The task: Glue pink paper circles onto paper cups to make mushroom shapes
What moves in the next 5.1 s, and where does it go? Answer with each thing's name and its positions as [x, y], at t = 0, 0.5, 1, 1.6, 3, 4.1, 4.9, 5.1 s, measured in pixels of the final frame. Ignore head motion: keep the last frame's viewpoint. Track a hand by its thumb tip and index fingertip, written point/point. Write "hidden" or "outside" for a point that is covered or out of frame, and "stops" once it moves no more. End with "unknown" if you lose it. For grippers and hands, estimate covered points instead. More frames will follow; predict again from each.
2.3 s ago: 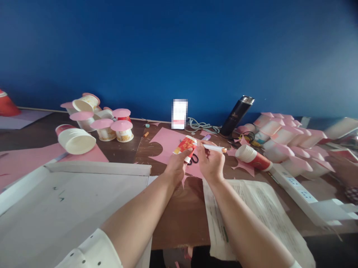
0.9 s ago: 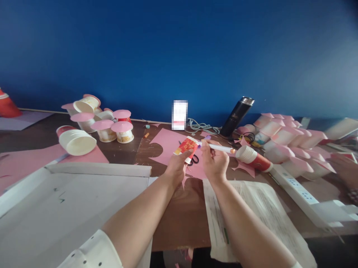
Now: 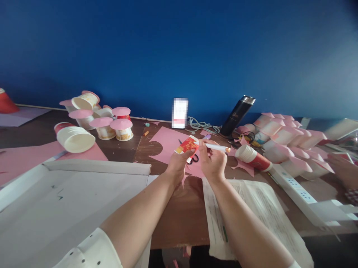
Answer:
red patterned paper cup: [188, 147] [188, 147] [188, 147] [188, 148] [187, 148] [189, 141] [197, 139] [199, 139]
white pen with orange end: [216, 147] [215, 146] [215, 146] [215, 147] [214, 146] [207, 144] hidden hidden
left hand: [196, 148]/[194, 145] [196, 148]/[194, 145] [196, 148]/[193, 145] [195, 148]/[192, 145] [192, 147]/[189, 145] [199, 149]/[198, 145] [202, 153]/[202, 141] [201, 153]/[202, 140]

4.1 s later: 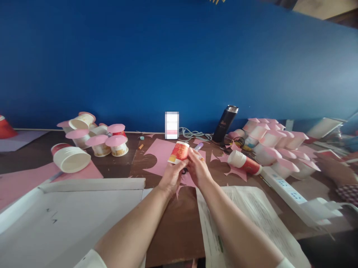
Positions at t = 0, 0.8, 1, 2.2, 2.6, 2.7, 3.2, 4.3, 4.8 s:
red patterned paper cup: [180, 153] [186, 150] [188, 150] [185, 149] [178, 146] [178, 146] [181, 145] stops
white pen with orange end: [196, 153] hidden hidden [199, 151] [204, 155] [204, 156] [196, 161] stops
left hand: [189, 160]/[188, 155] [192, 163]/[192, 152] [191, 163]/[191, 151] [187, 159]/[188, 155] [180, 155]/[179, 156] [179, 154]/[179, 154] [184, 154]/[185, 156] [186, 156]/[187, 160] [186, 156]/[188, 157]
right hand: [191, 149]/[187, 148] [190, 151]/[188, 151] [192, 150]/[191, 150] [193, 150]/[194, 145] [196, 152]/[196, 144] [193, 154]/[193, 147] [186, 157]/[185, 154] stops

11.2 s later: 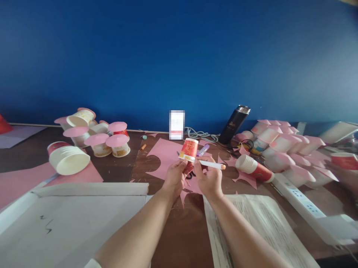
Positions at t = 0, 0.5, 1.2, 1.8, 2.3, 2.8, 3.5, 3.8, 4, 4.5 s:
right hand: [197, 161]/[196, 161] [197, 160]/[196, 161] [198, 160]/[197, 159] [196, 161]/[195, 160] [200, 160]/[198, 157] [198, 160]/[197, 158] [198, 160]/[197, 160] [198, 161]/[197, 161] [197, 161]/[196, 159] [207, 156]/[205, 151]

